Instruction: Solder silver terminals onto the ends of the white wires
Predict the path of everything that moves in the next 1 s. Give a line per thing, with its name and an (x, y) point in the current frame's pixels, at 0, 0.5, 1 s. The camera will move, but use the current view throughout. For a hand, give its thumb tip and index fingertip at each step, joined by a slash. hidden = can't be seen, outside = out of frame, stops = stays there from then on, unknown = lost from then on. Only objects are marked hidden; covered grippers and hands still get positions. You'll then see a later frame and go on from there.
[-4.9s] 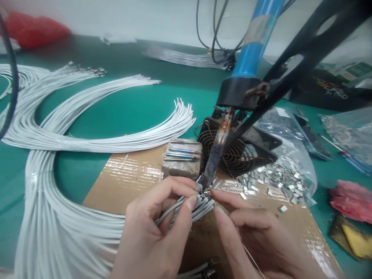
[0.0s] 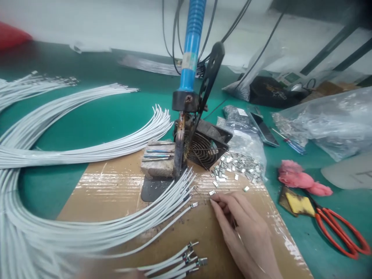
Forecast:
white wire with terminal: (166, 228) (169, 227) (174, 226)
thin solder wire: (246, 248) (258, 244) (224, 243)
right hand: (214, 204)/(210, 203) (215, 203)/(213, 209) (178, 219)/(177, 214)

